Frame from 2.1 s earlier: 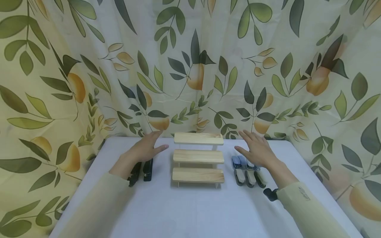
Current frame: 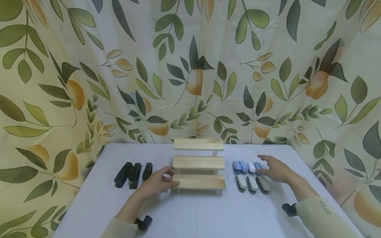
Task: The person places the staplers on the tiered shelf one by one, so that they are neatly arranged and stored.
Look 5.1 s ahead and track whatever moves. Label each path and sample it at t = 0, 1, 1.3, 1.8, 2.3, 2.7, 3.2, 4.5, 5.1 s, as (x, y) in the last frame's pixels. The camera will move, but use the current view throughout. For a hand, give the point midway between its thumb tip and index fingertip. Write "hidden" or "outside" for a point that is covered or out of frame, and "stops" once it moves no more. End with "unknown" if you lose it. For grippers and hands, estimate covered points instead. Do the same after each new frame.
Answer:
light blue mini stapler: (258, 167) (258, 167) (259, 167) (259, 167) (259, 166) (259, 166) (260, 164) (254, 153) (246, 147)
right hand: (263, 164) (262, 167) (262, 167) (262, 167) (261, 167) (262, 167) (262, 166) (257, 153) (248, 149)

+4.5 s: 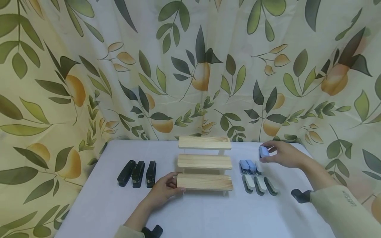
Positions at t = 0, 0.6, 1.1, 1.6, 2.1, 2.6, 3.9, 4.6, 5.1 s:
light blue mini stapler: (264, 153) (255, 147) (249, 143) (244, 141) (239, 139) (233, 137) (225, 139) stops
right hand: (266, 153) (258, 149) (252, 145) (246, 142) (242, 139) (236, 139) (228, 140) stops

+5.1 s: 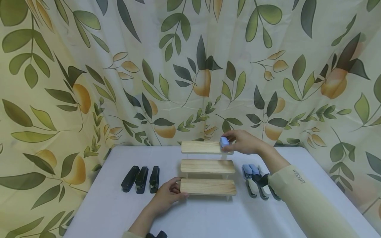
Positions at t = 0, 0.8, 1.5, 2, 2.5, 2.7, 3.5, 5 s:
right hand: (228, 143) (228, 143) (227, 142) (229, 142) (237, 144) (241, 145) (254, 154) (266, 168)

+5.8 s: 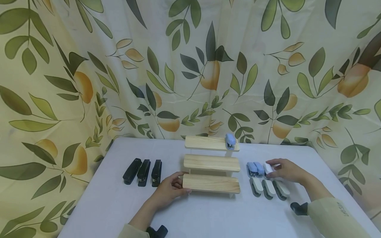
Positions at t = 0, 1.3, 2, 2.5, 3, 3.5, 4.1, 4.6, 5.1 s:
white mini stapler: (268, 169) (268, 169) (270, 165) (267, 158) (263, 152) (259, 147) (253, 139) (247, 135) (241, 133)
right hand: (272, 169) (272, 169) (273, 165) (270, 160) (265, 152) (261, 149) (256, 141) (250, 137) (245, 135)

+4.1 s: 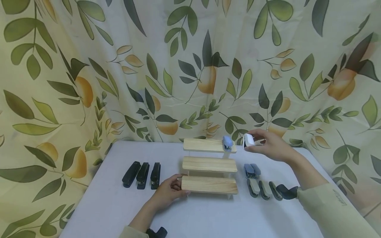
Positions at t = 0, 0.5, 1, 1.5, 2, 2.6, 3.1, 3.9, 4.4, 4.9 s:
white mini stapler: (248, 140) (242, 136) (236, 134) (230, 134) (225, 134) (222, 136) (220, 139) (217, 140) stops
right hand: (252, 142) (246, 139) (241, 136) (234, 135) (229, 136) (226, 137) (223, 141) stops

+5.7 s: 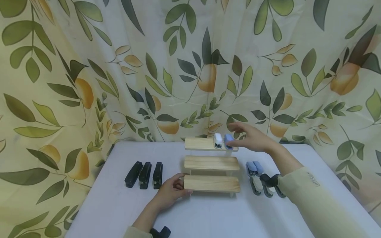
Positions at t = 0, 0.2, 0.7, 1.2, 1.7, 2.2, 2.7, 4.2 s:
right hand: (234, 134) (241, 133) (251, 140) (257, 151) (261, 160) (262, 165) (261, 166) (263, 163)

